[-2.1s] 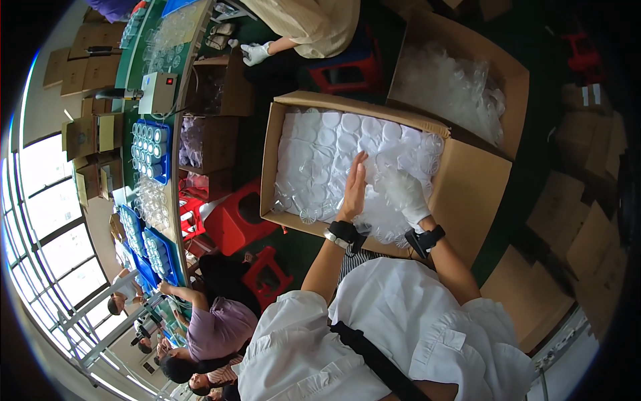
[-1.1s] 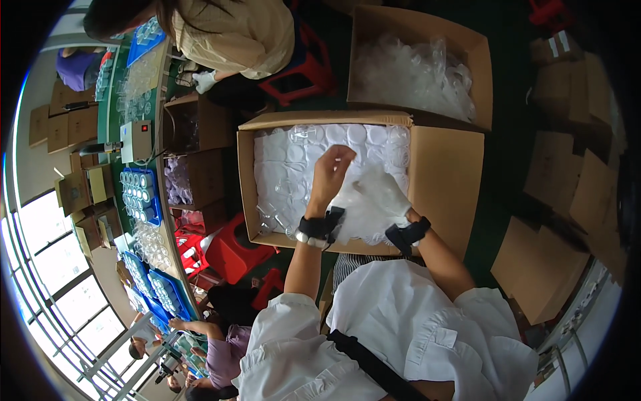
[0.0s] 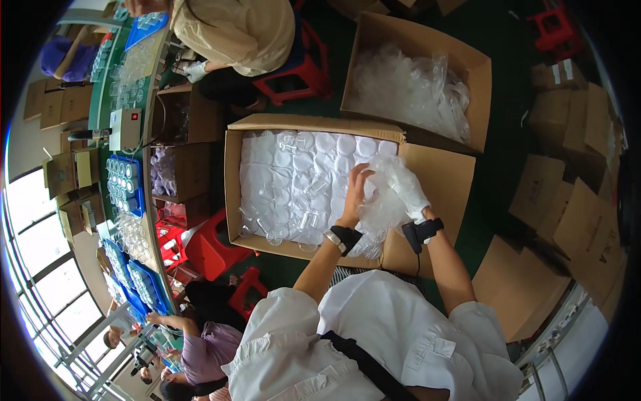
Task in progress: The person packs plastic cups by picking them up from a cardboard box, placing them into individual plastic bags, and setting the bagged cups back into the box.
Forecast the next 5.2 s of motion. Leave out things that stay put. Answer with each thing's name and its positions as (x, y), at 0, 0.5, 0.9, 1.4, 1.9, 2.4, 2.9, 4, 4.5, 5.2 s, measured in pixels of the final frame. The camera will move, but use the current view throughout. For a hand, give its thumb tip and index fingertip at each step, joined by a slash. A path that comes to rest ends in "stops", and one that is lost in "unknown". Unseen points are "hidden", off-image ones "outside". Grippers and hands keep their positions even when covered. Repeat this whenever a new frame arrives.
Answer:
bunch of clear plastic bags: (383, 200) (366, 196) (369, 214) (356, 222) (343, 212) (336, 196) (328, 195) (367, 241) (359, 198) (350, 221)
left hand: (376, 191)/(371, 170) (328, 162)/(329, 161) (293, 163)/(295, 161) (271, 169)/(271, 169) (292, 168)/(293, 170) (299, 180)/(295, 170) (298, 184)/(293, 177) (369, 168)/(369, 162) (330, 177)/(327, 175) (330, 189)/(332, 183)
right hand: (386, 179)/(384, 161) (374, 178)/(372, 169) (373, 203)/(369, 200) (362, 212)/(356, 209) (349, 195)/(341, 180) (327, 184)/(319, 176) (325, 190)/(320, 180) (366, 233)/(373, 214) (359, 199)/(360, 185) (341, 204)/(341, 185)

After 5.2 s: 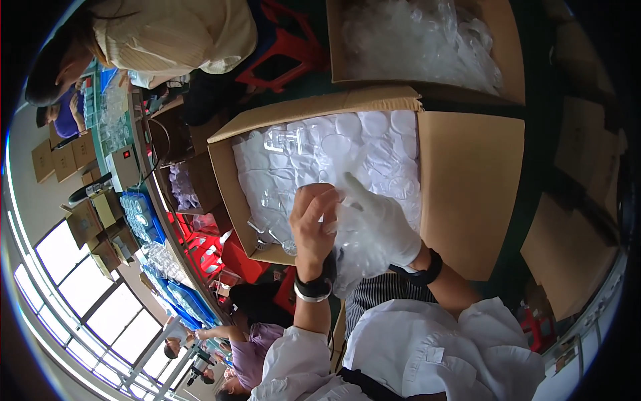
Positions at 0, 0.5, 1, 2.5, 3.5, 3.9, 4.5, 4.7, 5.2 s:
bunch of clear plastic bags: (361, 236) (462, 249) (439, 232) (369, 220) (381, 234) (375, 228) (357, 267) (342, 252) (380, 289)
left hand: (329, 199)/(328, 192) (400, 202)/(407, 189) (371, 180)/(373, 159) (349, 199)/(337, 177) (388, 255)/(362, 183) (367, 221)/(360, 200) (350, 235)/(354, 224) (333, 237)/(326, 216) (381, 250)/(371, 208)
right hand: (346, 215)/(343, 189) (513, 244)/(499, 238) (447, 230)/(450, 200) (363, 199)/(357, 188) (361, 186)/(356, 171) (353, 223)/(342, 207) (310, 280)/(306, 231) (309, 248)/(310, 206) (349, 284)/(340, 265)

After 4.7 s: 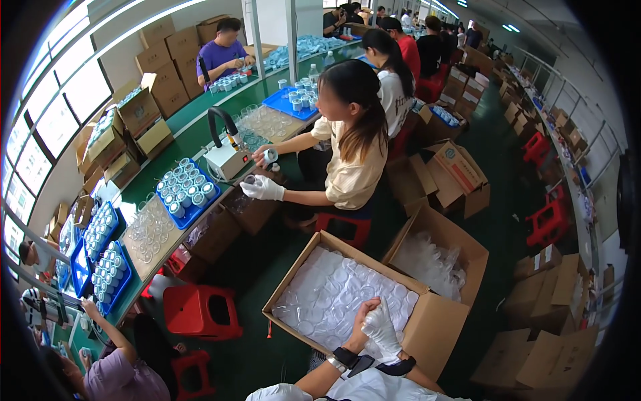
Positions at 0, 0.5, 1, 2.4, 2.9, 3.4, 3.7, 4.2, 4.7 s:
bunch of clear plastic bags: (377, 333) (394, 355) (430, 361) (417, 343) (439, 334) (407, 362) (397, 357) (411, 350) (403, 350)
clear plastic cup: hidden hidden hidden hidden hidden (390, 346) (387, 342) (378, 336) hidden
left hand: (379, 322)/(384, 309) (390, 344)/(394, 322) (372, 350)/(374, 344) (405, 312)/(405, 310) (387, 360)/(392, 352) (382, 337)/(385, 332) (385, 341)/(382, 333) (371, 332)/(374, 326) (387, 336)/(388, 334)
right hand: (364, 321)/(372, 304) (376, 349)/(376, 337) (421, 352)/(422, 350) (413, 330)/(414, 323) (433, 331)/(437, 324) (398, 352)/(397, 345) (387, 348)/(385, 341) (407, 341)/(407, 342) (396, 344)/(397, 334)

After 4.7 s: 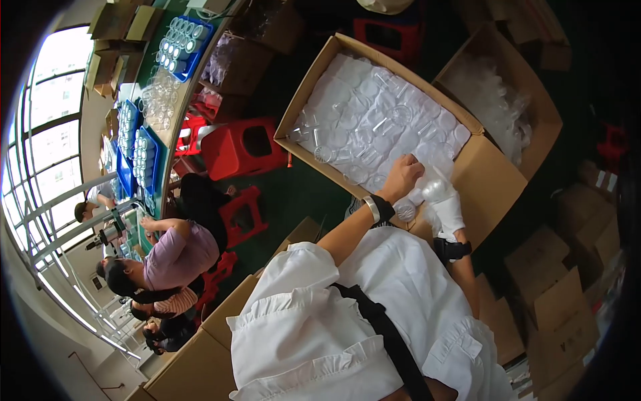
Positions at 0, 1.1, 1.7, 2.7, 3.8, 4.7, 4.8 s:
bunch of clear plastic bags: (435, 200) (438, 194) (444, 211) (440, 208) (456, 219) (426, 218) (426, 208)
clear plastic cup: hidden hidden hidden hidden (414, 208) (430, 200) hidden
left hand: (419, 175)/(421, 172) (406, 174)/(407, 170) (416, 179)/(424, 170) (412, 184)/(417, 181) (413, 204)/(419, 198) (418, 190)/(420, 184) (414, 181)/(415, 178)
right hand: (428, 190)/(433, 176) (428, 191)/(429, 179) (436, 208)/(436, 204) (431, 204)/(432, 201) (455, 205)/(456, 201) (417, 202)/(419, 196) (424, 198)/(424, 193)

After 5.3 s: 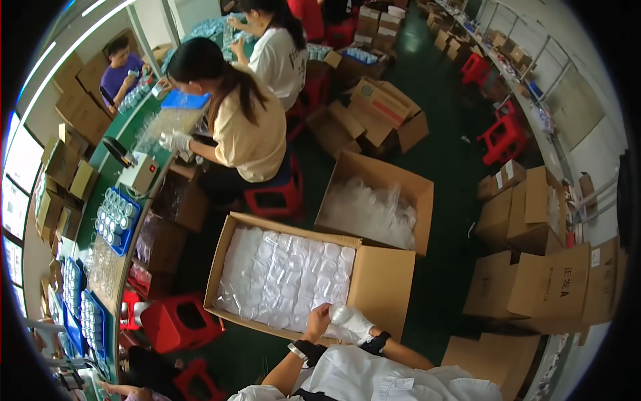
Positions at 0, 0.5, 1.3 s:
bunch of clear plastic bags: (347, 323) (350, 299) (360, 308)
left hand: (332, 313)/(335, 307) (329, 329)/(330, 316) (306, 308)/(312, 299)
right hand: (331, 319)/(331, 313) (344, 299)/(347, 291) (345, 309)/(351, 302)

